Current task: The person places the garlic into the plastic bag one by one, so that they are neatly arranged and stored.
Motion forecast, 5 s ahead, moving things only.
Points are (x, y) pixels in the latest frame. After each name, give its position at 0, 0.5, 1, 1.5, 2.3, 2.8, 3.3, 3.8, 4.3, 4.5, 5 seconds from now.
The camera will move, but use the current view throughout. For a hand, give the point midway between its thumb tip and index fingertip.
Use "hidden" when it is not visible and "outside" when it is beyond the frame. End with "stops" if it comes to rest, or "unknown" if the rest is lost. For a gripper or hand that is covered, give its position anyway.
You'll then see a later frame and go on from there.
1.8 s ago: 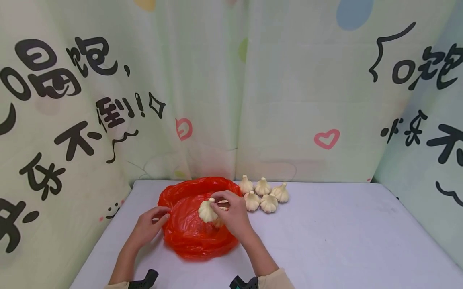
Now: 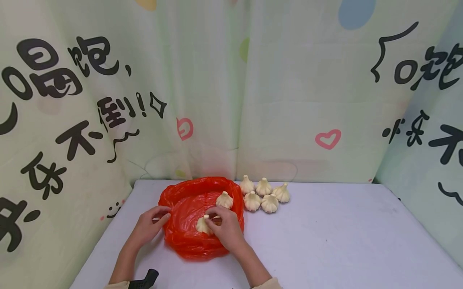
right hand: (211, 215) (211, 217) (211, 218) (213, 216) (222, 207) (237, 199) (250, 194) (258, 192) (266, 190) (270, 190) (276, 191)

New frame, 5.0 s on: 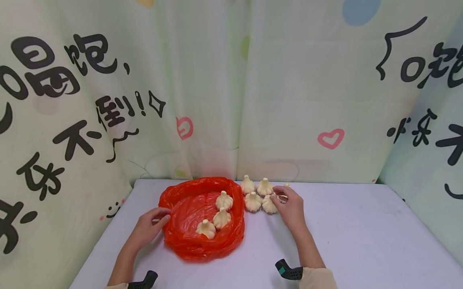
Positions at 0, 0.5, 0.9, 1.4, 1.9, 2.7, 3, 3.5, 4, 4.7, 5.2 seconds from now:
white garlic bulb: (269, 205) (269, 205) (269, 205) (270, 206) (270, 205) (270, 203) (269, 202) (268, 202) (263, 202) (255, 204) (250, 203)
right hand: (277, 192) (277, 193) (276, 195) (277, 195) (278, 194) (280, 191) (280, 191) (278, 190) (274, 190) (266, 191) (259, 190)

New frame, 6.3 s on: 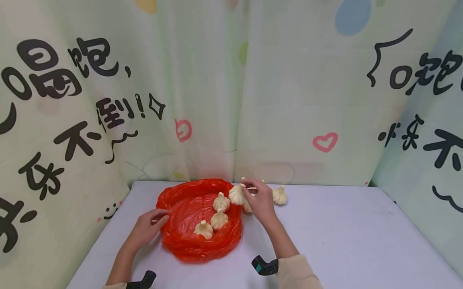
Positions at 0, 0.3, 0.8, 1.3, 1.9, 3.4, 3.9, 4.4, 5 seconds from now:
white garlic bulb: (237, 194) (235, 192) (231, 188) (227, 186) (221, 183) (213, 188) (212, 190) (209, 196) (209, 198)
right hand: (247, 184) (244, 182) (241, 178) (237, 176) (231, 173) (222, 178) (220, 180) (217, 186) (218, 184)

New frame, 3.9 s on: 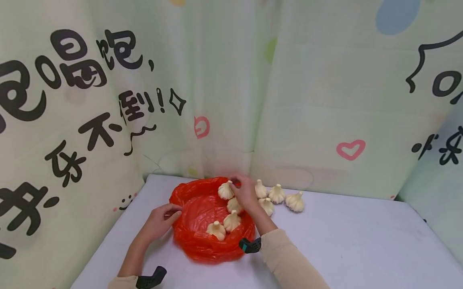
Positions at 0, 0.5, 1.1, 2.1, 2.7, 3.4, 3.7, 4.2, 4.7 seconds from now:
right hand: (235, 181) (232, 187) (233, 185) (261, 184) (274, 194) (273, 199) (273, 199) (277, 196) (272, 193)

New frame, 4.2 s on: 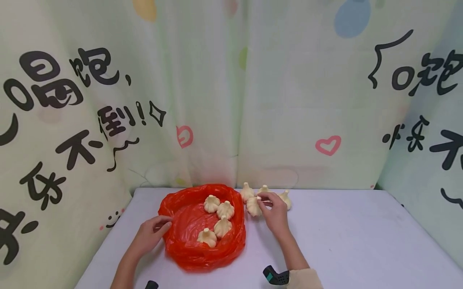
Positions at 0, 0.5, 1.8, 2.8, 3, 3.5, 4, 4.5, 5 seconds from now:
white garlic bulb: (254, 206) (248, 203) (213, 209) (208, 216) (208, 218) stops
right hand: (263, 197) (258, 194) (222, 198) (214, 204) (214, 204) (214, 208) (219, 207) (236, 201) (257, 193)

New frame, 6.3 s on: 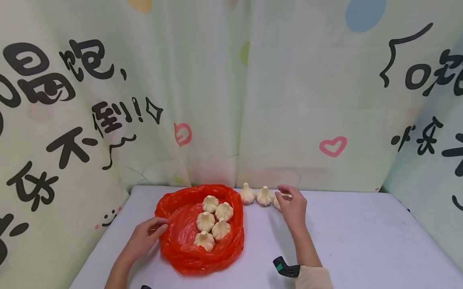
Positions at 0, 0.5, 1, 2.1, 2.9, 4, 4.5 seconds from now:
white garlic bulb: (279, 202) (279, 202) (279, 202) (277, 204) (269, 203) (254, 201) (244, 200)
right hand: (283, 188) (291, 188) (291, 190) (285, 193) (278, 191) (264, 191) (256, 189)

